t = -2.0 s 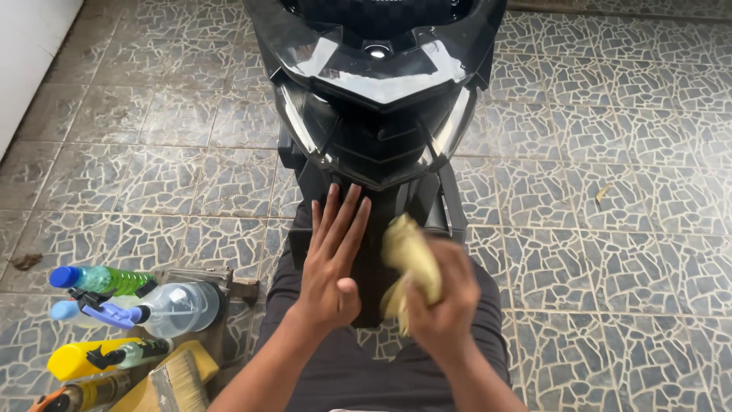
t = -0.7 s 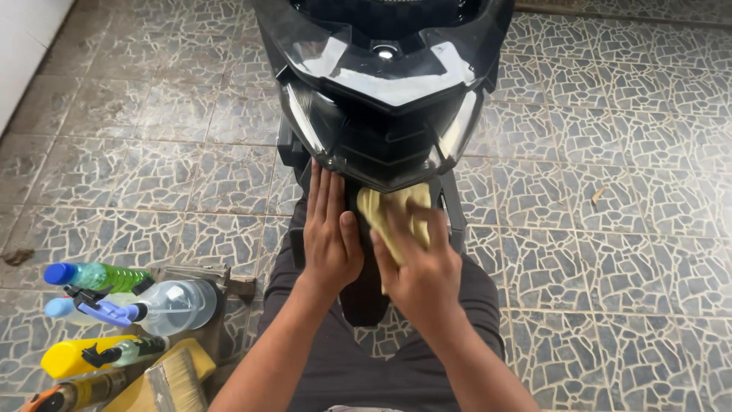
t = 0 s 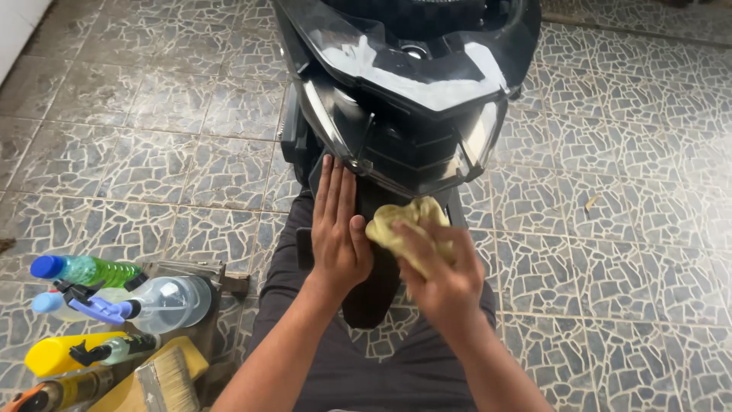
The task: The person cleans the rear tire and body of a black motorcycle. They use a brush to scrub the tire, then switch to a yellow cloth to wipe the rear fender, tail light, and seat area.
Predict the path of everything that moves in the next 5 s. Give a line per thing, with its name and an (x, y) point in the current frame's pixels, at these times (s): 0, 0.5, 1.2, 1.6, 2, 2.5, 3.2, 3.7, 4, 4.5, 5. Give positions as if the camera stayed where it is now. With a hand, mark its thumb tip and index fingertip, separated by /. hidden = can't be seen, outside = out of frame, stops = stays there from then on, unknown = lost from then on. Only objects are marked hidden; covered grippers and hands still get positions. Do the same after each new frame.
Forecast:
yellow cloth: (409, 231) (405, 259) (461, 276) (459, 303) (467, 317) (422, 289) (429, 313) (416, 341) (430, 345) (434, 324) (427, 323)
left hand: (360, 215)/(352, 170) (360, 219)/(353, 170) (358, 215)/(349, 168) (428, 295)/(419, 258) (410, 279)/(412, 248) (390, 284)/(396, 283) (380, 288)/(389, 283) (368, 280)/(402, 304) (373, 290)/(406, 302) (434, 332)/(429, 278) (409, 320)/(417, 283)
right hand: (402, 248)/(399, 226) (395, 280)/(399, 256) (487, 267)/(463, 239) (513, 269)/(449, 264) (520, 286)/(424, 296) (470, 326)/(462, 266) (498, 302)/(476, 311) (468, 294)/(452, 295) (481, 308)/(460, 287) (468, 283)/(482, 274) (486, 286)/(497, 271)

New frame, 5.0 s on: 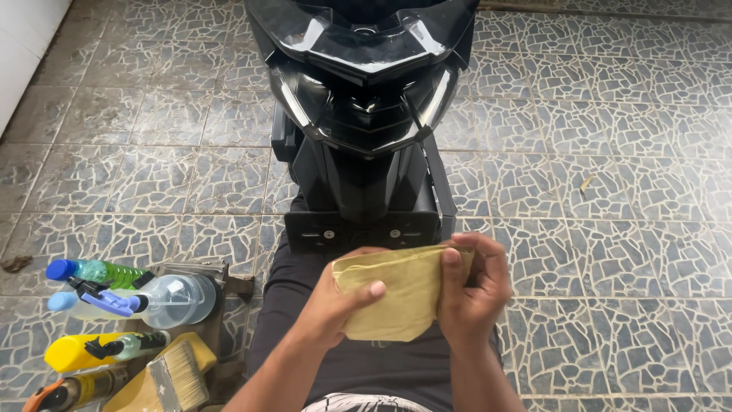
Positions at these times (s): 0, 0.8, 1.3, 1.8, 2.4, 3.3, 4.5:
yellow cloth: (396, 293) (367, 262) (381, 288) (387, 276) (384, 280) (392, 279) (394, 285)
left hand: (378, 289)/(390, 260) (345, 268)/(360, 246) (381, 289)/(394, 291) (357, 268)/(372, 263) (362, 268)/(373, 265) (351, 260)/(367, 252) (359, 285)/(374, 278)
right hand: (446, 254)/(457, 240) (405, 256)/(422, 204) (389, 329)/(421, 256) (506, 291)/(518, 223) (406, 273)/(424, 241) (444, 260)/(428, 263) (433, 268)/(466, 209)

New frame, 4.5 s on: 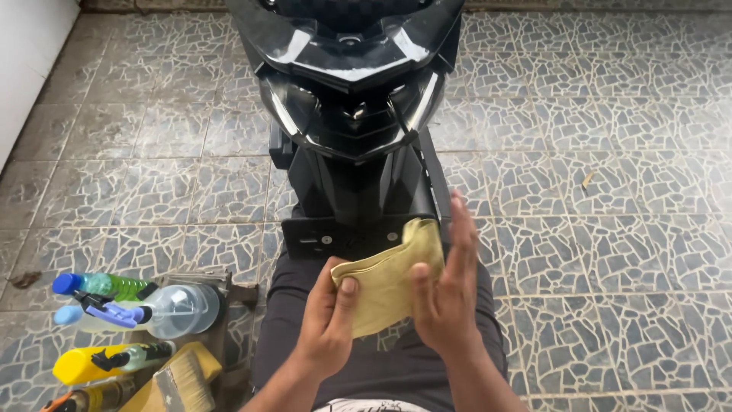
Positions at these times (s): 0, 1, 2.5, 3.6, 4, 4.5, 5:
yellow cloth: (387, 280) (371, 301) (389, 302) (371, 216) (361, 261) (355, 249) (461, 169)
left hand: (353, 282)/(368, 276) (336, 266)/(380, 232) (341, 277)/(320, 232) (331, 216)/(341, 169) (304, 217)/(345, 173) (309, 209)/(348, 186) (393, 182)/(365, 144)
right hand: (422, 262)/(454, 204) (392, 280)/(379, 247) (422, 324)/(352, 282) (375, 221)/(382, 210) (363, 274)/(353, 243) (342, 260)/(356, 238) (452, 175)/(473, 142)

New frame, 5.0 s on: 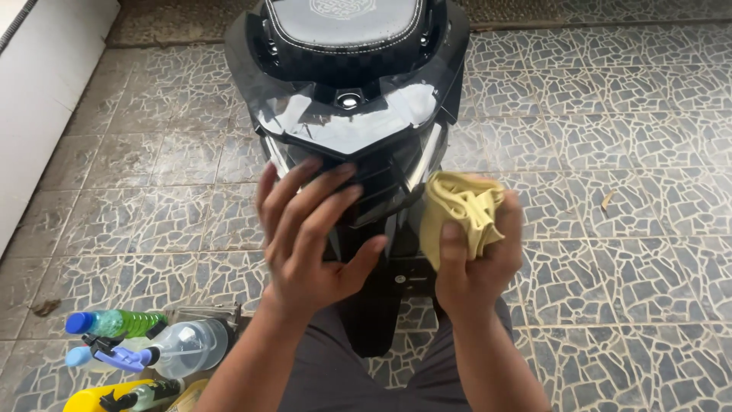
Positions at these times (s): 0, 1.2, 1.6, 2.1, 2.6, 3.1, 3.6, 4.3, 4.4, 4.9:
yellow cloth: (461, 215) (440, 182) (420, 154) (382, 193) (372, 206) (335, 214) (369, 244) (350, 137) (370, 121) (252, 124)
left hand: (389, 229)/(357, 193) (362, 234)/(359, 193) (338, 230)/(352, 188) (336, 208)/(341, 193) (321, 212)/(333, 182) (322, 226)/(318, 170) (340, 234)/(323, 174) (331, 205)/(293, 140) (338, 205)/(289, 139) (338, 197)/(269, 144)
right hand: (451, 222)/(473, 186) (425, 177)/(440, 155) (406, 149)/(414, 121) (386, 198)/(392, 169) (376, 205)/(376, 190) (346, 227)/(335, 186) (368, 255)/(368, 220) (329, 158)/(346, 142) (345, 133)/(369, 125) (243, 134)/(264, 120)

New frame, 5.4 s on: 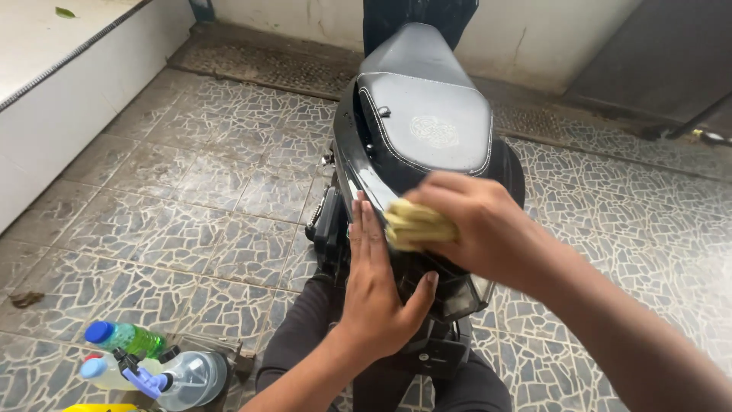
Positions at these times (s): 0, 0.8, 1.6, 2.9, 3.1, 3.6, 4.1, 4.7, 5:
yellow cloth: (416, 224) (424, 205) (525, 221) (548, 235) (523, 290) (533, 270) (543, 221) (544, 263) (529, 272)
left hand: (429, 272)/(370, 209) (427, 277)/(370, 208) (472, 290)/(483, 242) (489, 288)/(497, 235) (491, 289)/(502, 250) (499, 313)/(518, 285) (488, 304)/(509, 247) (503, 302)/(520, 255) (502, 304)/(527, 252)
right hand: (413, 237)/(405, 211) (420, 225)/(410, 192) (514, 220)/(519, 211) (529, 224)/(542, 224) (498, 283)/(520, 268) (522, 257)/(539, 257) (532, 219)/(540, 215) (519, 264)/(538, 246) (517, 269)/(519, 258)

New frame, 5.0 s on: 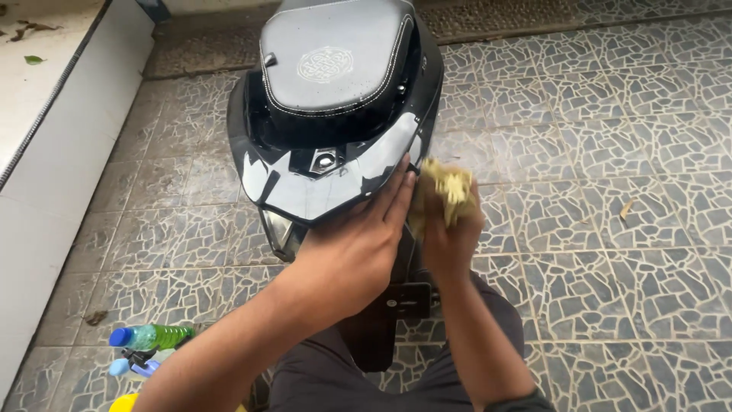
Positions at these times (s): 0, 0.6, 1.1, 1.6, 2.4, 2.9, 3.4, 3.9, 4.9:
yellow cloth: (446, 192) (438, 209) (430, 234) (450, 202) (457, 187) (464, 178) (461, 192) (453, 210) (446, 222)
left hand: (386, 234)/(404, 173) (383, 237)/(413, 176) (404, 242)/(425, 172) (386, 233)/(430, 175) (412, 234)/(443, 174) (408, 236)/(446, 175) (412, 237)/(445, 181) (409, 236)/(448, 179) (406, 231)/(450, 179)
right hand: (431, 192)/(434, 180) (433, 201)/(431, 191) (420, 231)/(421, 220) (442, 192)/(441, 187) (455, 171)/(443, 181) (462, 162)/(449, 170) (458, 174)/(446, 177) (451, 195)/(436, 195) (443, 209)/(427, 212)

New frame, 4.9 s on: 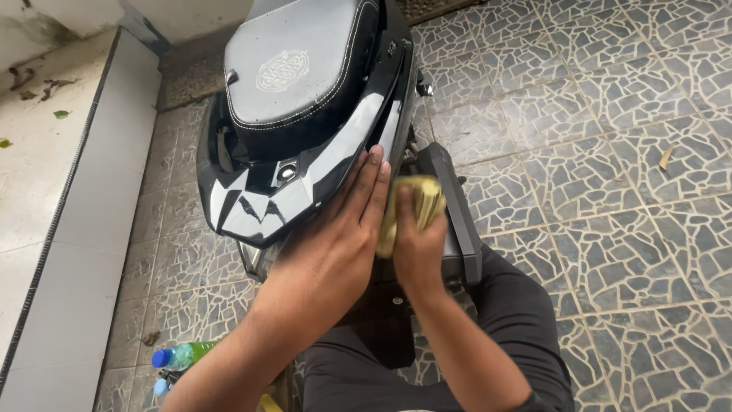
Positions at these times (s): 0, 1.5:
left hand: (350, 228)/(382, 167) (366, 221)/(388, 158)

